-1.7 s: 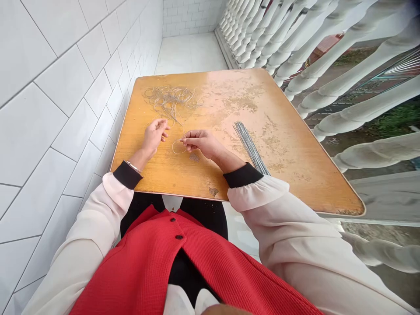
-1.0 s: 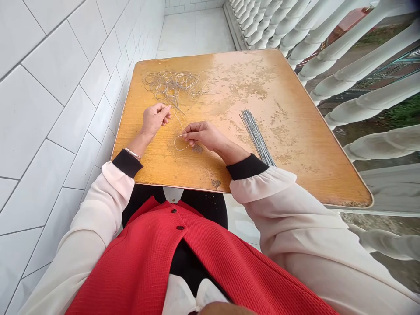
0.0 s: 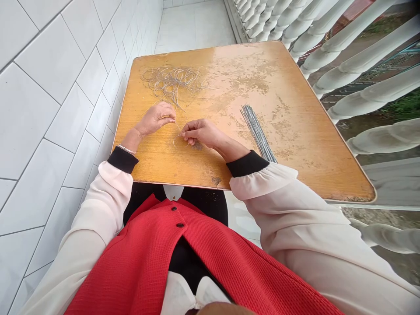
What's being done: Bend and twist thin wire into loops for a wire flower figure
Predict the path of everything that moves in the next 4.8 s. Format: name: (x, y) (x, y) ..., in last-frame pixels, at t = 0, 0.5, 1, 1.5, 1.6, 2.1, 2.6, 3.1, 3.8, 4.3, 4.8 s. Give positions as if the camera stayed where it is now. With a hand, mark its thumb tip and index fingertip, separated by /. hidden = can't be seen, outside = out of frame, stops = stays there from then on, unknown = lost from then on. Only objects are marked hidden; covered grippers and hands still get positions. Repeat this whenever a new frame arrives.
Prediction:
thin wire with a looped end: (180, 136) (181, 135) (182, 135) (183, 136) (183, 137) (183, 134) (182, 134) (181, 134) (180, 135) (180, 134) (185, 127)
left hand: (176, 121)/(173, 123) (166, 111)/(169, 109) (163, 111)/(167, 112) (160, 115)/(163, 118) (159, 117)/(161, 121) (158, 98)/(159, 98) (167, 106)/(167, 106) (164, 108)/(164, 110) (167, 103)/(167, 111) (169, 107)/(169, 101) (182, 122)/(183, 126)
right hand: (178, 138)/(184, 137) (179, 135)/(187, 135) (180, 137)/(187, 136) (180, 137)/(187, 137) (180, 138)/(187, 137) (180, 135)/(188, 134) (182, 135)/(186, 135) (182, 135)/(185, 136) (178, 136)/(184, 137) (177, 132)/(185, 133) (179, 125)/(187, 127)

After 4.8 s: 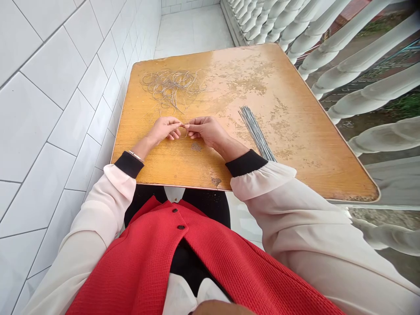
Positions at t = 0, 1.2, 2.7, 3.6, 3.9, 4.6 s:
thin wire with a looped end: (184, 129) (187, 128) (194, 128) (199, 130) stops
long thin silver wire: hidden hidden hidden (215, 98) (194, 105) (191, 117)
left hand: (181, 124)/(182, 128) (186, 129)/(183, 130) (180, 114)/(184, 118) (143, 46)/(145, 46) (167, 88)/(169, 91) (189, 121)/(187, 120)
right hand: (179, 127)/(186, 129) (185, 115)/(191, 122) (196, 135)/(195, 130) (214, 98)/(212, 100) (202, 93)/(193, 109) (189, 117)/(191, 125)

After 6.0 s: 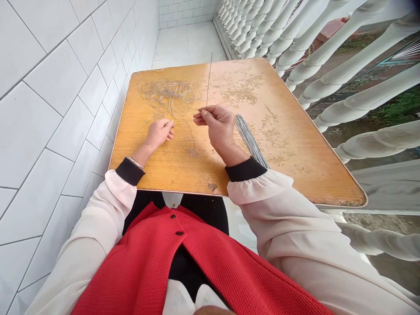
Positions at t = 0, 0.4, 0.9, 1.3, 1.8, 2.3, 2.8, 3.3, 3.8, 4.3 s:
long thin silver wire: (208, 94) (217, 100) (216, 102) (217, 102) (196, 116) (188, 126) (191, 126) (194, 120) (192, 121) (194, 117)
left hand: (172, 122)/(173, 129) (170, 112)/(173, 121) (169, 111)/(167, 121) (169, 121)/(170, 120) (185, 133)/(187, 131) (182, 134)/(186, 131) (161, 132)/(163, 123) (174, 104)/(172, 103) (191, 123)/(191, 127) (181, 138)/(186, 140)
right hand: (199, 107)/(198, 112) (204, 105)/(203, 110) (203, 108)/(202, 111) (200, 110)/(200, 111) (185, 122)/(187, 125) (188, 118)/(190, 125) (191, 114)/(194, 122) (194, 116)/(196, 124) (189, 113)/(191, 121) (196, 107)/(196, 118)

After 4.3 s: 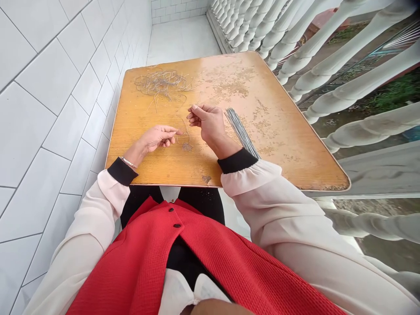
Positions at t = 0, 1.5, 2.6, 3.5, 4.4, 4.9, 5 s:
long thin silver wire: (188, 112) (183, 114) (177, 123) (177, 128) stops
left hand: (176, 134)/(181, 135) (174, 122)/(174, 122) (170, 121)/(171, 127) (176, 126)/(174, 127) (172, 125)/(173, 128) (172, 127)/(172, 124) (171, 124)/(171, 121)
right hand: (189, 102)/(190, 113) (185, 108)/(185, 111) (176, 114)/(177, 118) (173, 119)/(181, 127) (172, 123)/(177, 126) stops

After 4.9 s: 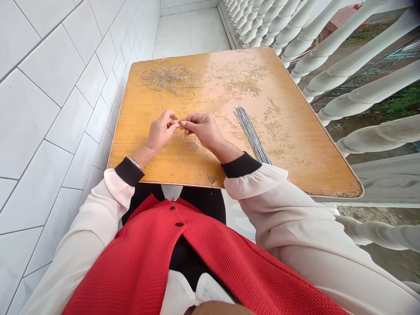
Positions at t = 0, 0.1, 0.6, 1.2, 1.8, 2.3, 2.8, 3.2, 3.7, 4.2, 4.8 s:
left hand: (177, 123)/(178, 121) (177, 120)/(177, 117) (183, 134)/(184, 115) (185, 135)/(185, 118) (183, 132)/(182, 116) (184, 132)/(181, 115) (175, 124)/(178, 121) (176, 124)/(179, 123) (175, 126)/(178, 126) (176, 128)/(175, 128) (155, 101)/(163, 102)
right hand: (174, 123)/(181, 126) (176, 121)/(184, 125) (180, 116)/(189, 121) (183, 117)/(187, 121) (182, 118)/(183, 120) (184, 118)/(183, 120) (182, 120)/(180, 122) (181, 122)/(181, 125) (177, 121)/(181, 127) (174, 128)/(180, 131) (176, 133)/(180, 136)

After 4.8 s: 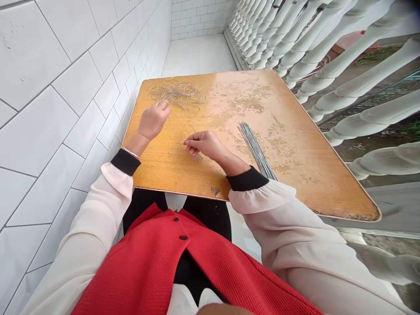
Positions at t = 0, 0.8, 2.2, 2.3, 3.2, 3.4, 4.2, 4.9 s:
long thin silver wire: (183, 144) (182, 146) (183, 142) (184, 141) (184, 140) (186, 138) (189, 135) (189, 133)
left hand: (163, 114)/(170, 115) (167, 111)/(163, 114) (181, 120)/(181, 122) (183, 123)/(184, 124) (183, 126)/(181, 129) (184, 131)/(183, 131) (184, 131)/(183, 133) (185, 130)/(186, 131)
right hand: (181, 144)/(185, 147) (177, 146)/(183, 149) (182, 142)/(185, 145) (184, 142)/(185, 145) (179, 141)/(186, 143) (182, 137)/(188, 141) (191, 127)/(195, 132) (188, 130)/(192, 133)

